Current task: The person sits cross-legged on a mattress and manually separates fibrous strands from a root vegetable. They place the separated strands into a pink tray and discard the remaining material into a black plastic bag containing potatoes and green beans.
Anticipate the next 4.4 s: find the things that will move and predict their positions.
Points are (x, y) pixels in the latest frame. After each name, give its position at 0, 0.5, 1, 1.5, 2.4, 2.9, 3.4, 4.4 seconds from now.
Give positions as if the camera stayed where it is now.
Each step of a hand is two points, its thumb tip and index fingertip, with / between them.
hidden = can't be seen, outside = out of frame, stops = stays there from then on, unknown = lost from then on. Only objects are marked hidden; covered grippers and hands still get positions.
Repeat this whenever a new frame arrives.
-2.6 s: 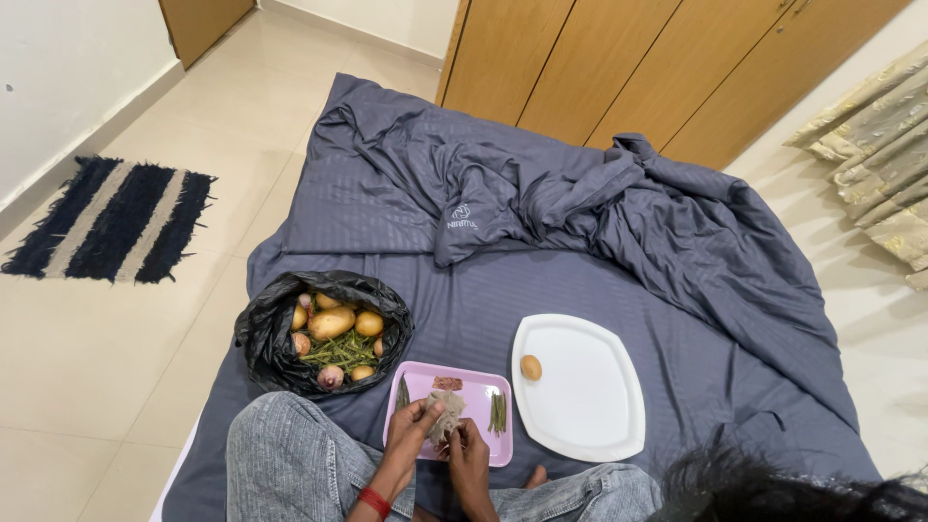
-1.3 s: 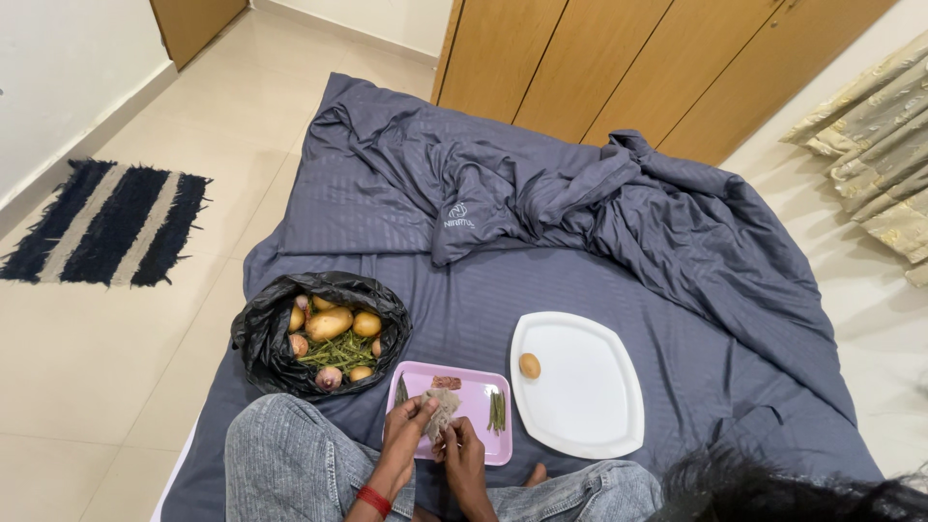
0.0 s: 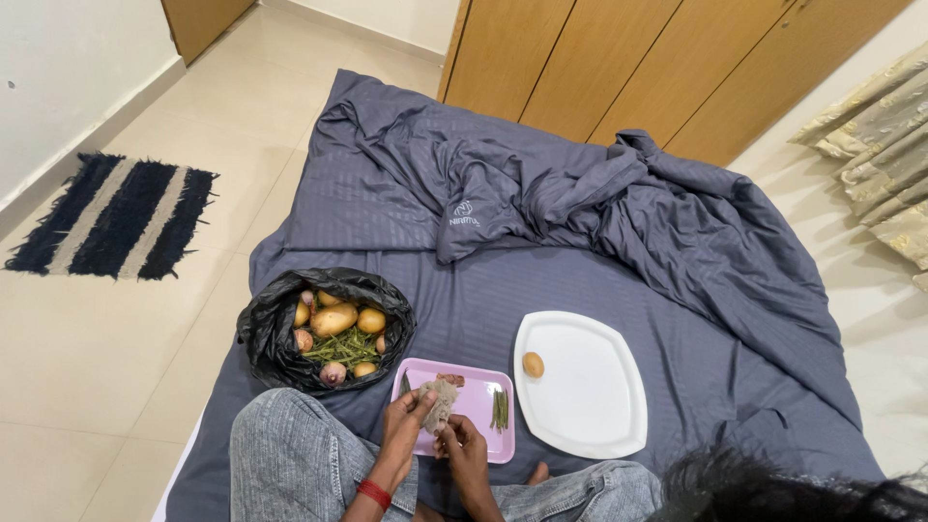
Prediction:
left hand: (432, 393)/(440, 393) (439, 400)/(447, 402) (445, 401)/(451, 407) (446, 402)/(452, 408) (446, 402)/(453, 406) (443, 399)/(452, 406) (440, 398)/(449, 401) (448, 410)/(455, 410)

